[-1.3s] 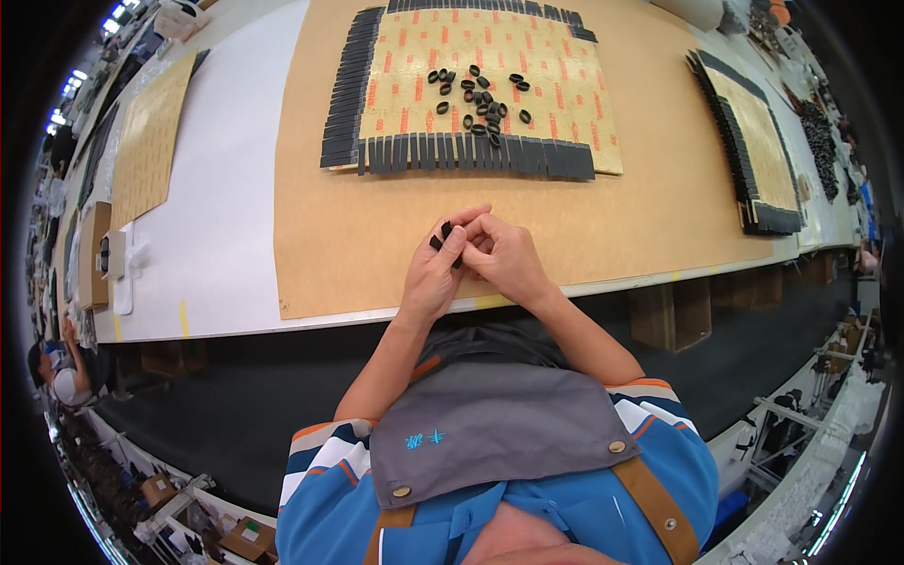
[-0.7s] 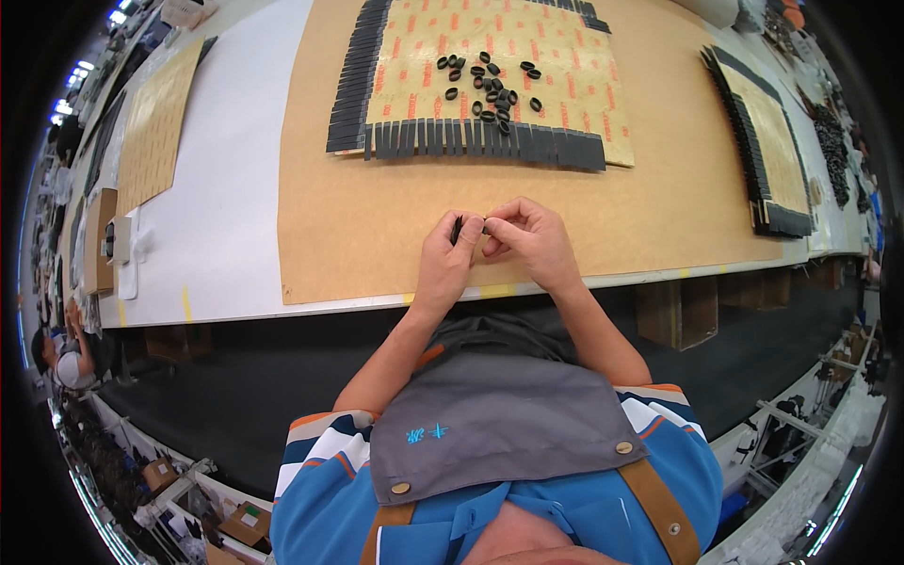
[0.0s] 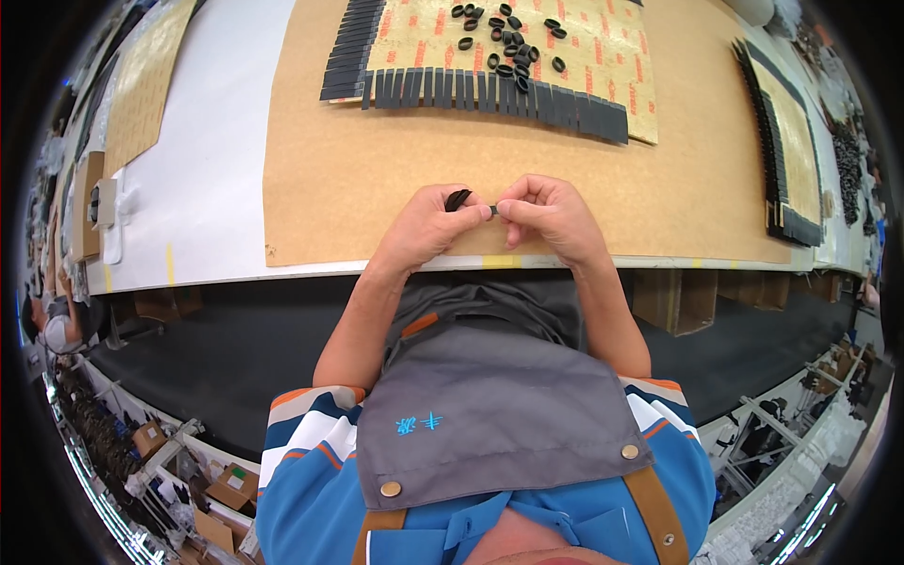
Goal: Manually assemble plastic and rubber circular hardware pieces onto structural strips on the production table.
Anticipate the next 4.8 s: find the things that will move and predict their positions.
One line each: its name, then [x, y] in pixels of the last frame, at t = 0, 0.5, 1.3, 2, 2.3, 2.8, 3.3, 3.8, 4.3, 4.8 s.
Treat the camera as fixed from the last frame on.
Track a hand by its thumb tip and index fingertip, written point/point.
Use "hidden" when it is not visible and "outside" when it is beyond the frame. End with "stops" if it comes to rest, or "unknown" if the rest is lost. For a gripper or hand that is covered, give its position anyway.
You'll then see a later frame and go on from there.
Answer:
bunch of short black strips: [456, 199] [457, 191] [464, 196] [465, 198] [465, 201] [460, 199] [433, 195] [460, 196] [441, 181] [458, 196]
small black strip loop: [493, 210] [504, 205] [495, 215] [494, 215] [499, 216] [554, 149] [605, 87] stops
short black strip: hidden hidden hidden hidden hidden hidden hidden hidden [511, 171] [502, 193]
left hand: [488, 209]/[482, 221] [481, 208]/[477, 220] [485, 214]/[481, 221] [486, 217]/[474, 227] [489, 219]/[485, 225] [489, 212]/[482, 220] [449, 172]/[475, 163] [481, 182]/[502, 164] [461, 165]/[483, 175] [492, 188]/[493, 196]
right hand: [503, 205]/[504, 207] [520, 207]/[510, 198] [505, 213]/[507, 207] [502, 214]/[506, 209] [504, 209]/[502, 205] [493, 212]/[507, 233] [502, 147]/[509, 144] [476, 203]/[479, 202] [516, 173]/[512, 173] [509, 186]/[505, 183]

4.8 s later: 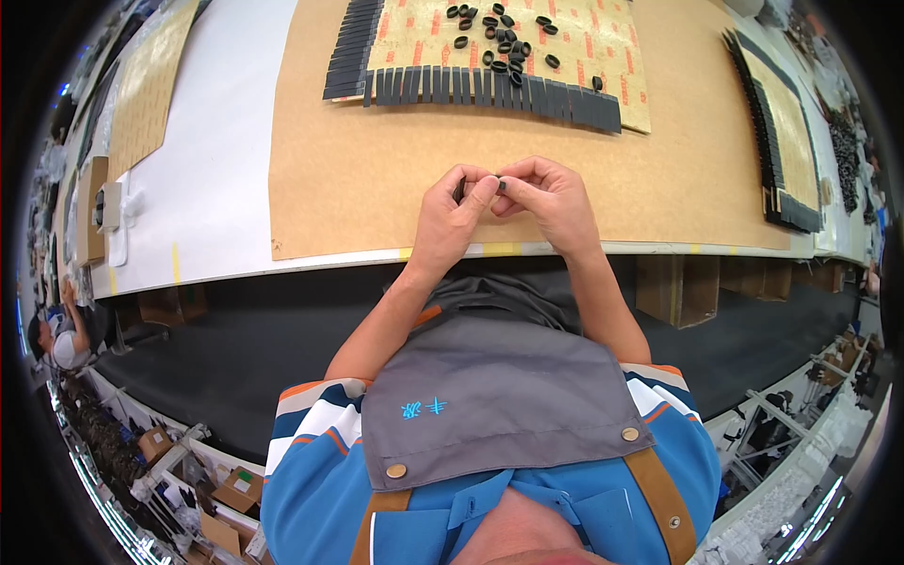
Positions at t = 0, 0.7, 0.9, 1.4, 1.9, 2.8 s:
short black strip: [501, 185] [496, 204] [508, 198] [502, 205] stops
left hand: [491, 180]/[492, 188] [487, 203]/[484, 211] [488, 198]/[481, 211] [491, 205]/[483, 214] stops
right hand: [507, 178]/[503, 176] [504, 202]/[505, 201] [517, 201]/[510, 194] [514, 200]/[513, 197] [508, 203]/[514, 200] [505, 203]/[511, 200]

